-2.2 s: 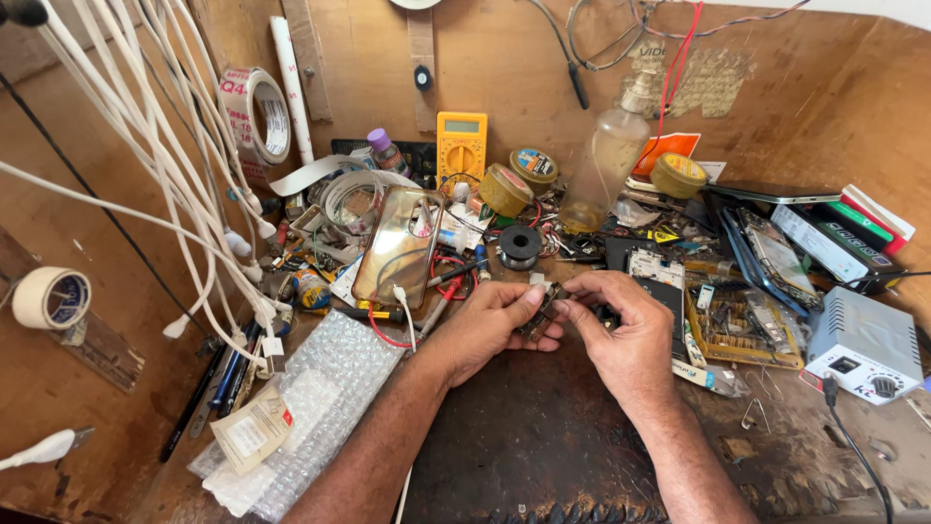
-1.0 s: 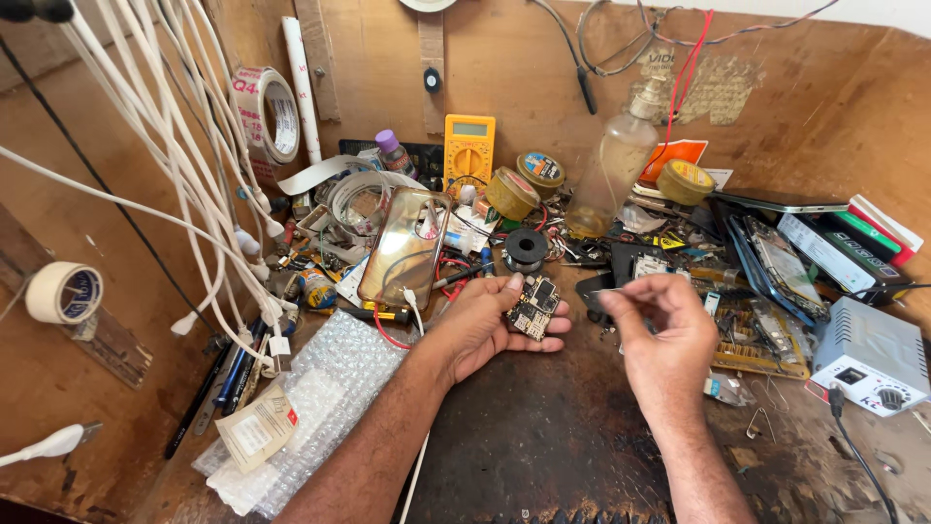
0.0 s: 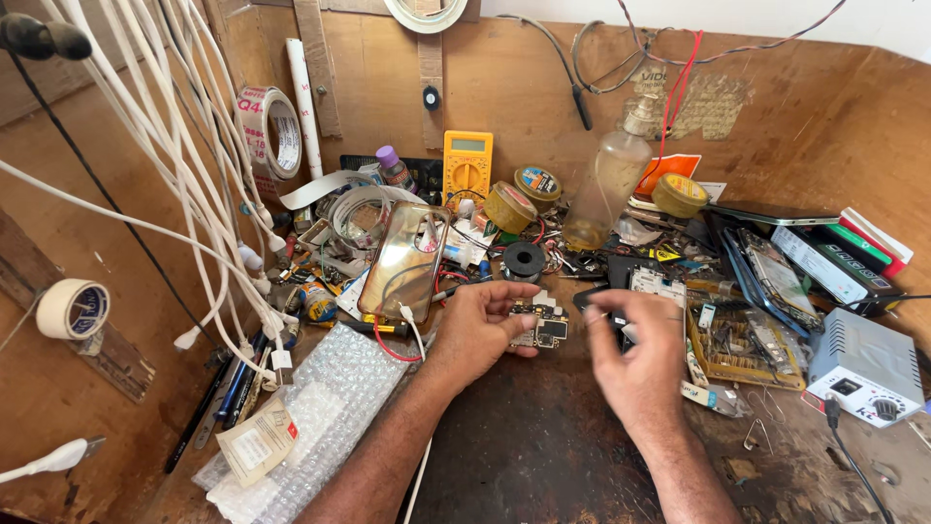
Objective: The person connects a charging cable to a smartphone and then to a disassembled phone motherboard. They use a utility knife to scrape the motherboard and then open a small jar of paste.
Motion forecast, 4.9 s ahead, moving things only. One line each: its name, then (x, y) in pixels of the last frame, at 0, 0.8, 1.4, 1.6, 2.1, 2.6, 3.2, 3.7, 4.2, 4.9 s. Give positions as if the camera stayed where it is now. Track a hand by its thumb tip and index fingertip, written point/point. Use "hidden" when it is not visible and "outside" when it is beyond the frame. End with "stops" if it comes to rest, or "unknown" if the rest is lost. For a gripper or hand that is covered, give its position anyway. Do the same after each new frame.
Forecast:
small phone motherboard: (538, 325) (539, 348) (535, 367) (532, 374) (539, 336) (549, 344) stops
small amber paste jar: (508, 210) (508, 210) (508, 210) (508, 210) (508, 210) (508, 210) (508, 210) (508, 210) (520, 197) (509, 305)
round jar lid with red label: (515, 199) (515, 199) (515, 199) (515, 199) (515, 199) (515, 199) (515, 199) (515, 199) (522, 185) (513, 285)
left hand: (532, 319)/(540, 291) (520, 300)/(522, 297) (536, 384)/(560, 325) (525, 402)/(557, 353) (545, 356)/(531, 318) (533, 304)/(522, 295) (385, 282)/(368, 243) (506, 241)/(484, 192) (531, 214)/(500, 154) (535, 322)/(473, 262)
right hand: (591, 316)/(597, 304) (596, 343)/(573, 332) (606, 337)/(585, 331) (601, 338)/(584, 333) (597, 338)/(581, 333) (596, 337)/(580, 332) (595, 340)/(578, 335) (596, 334)/(582, 327) (595, 333)/(582, 325) (534, 314)/(573, 258)

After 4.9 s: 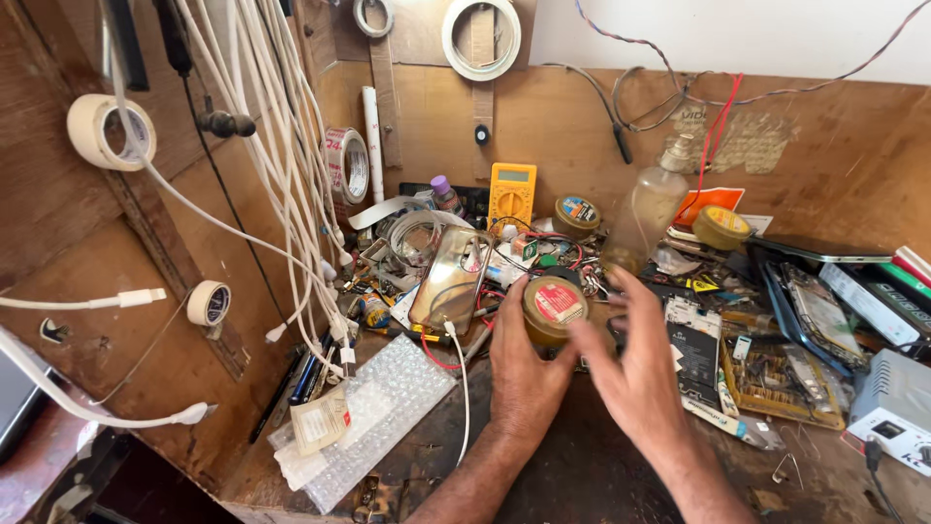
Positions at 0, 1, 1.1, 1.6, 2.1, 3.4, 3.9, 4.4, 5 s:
round jar lid with red label: (556, 301) (601, 278) (633, 251) (585, 280) (585, 280) (585, 280) (585, 280) (585, 280) hidden
left hand: (575, 336)/(519, 279) (591, 342)/(542, 289) (591, 340)/(540, 288) (588, 330)/(536, 289) (589, 331)/(540, 287) (585, 339)/(542, 296) (605, 347)/(546, 302) (594, 342)/(547, 304) (582, 329)/(536, 295)
right hand: (575, 327)/(612, 278) (593, 295)/(605, 278) (615, 281)/(636, 257) (621, 266)/(636, 241) (789, 226)/(790, 224) (534, 330)/(546, 286) (457, 353)/(460, 332) (457, 337)/(451, 317) (481, 227)/(488, 233)

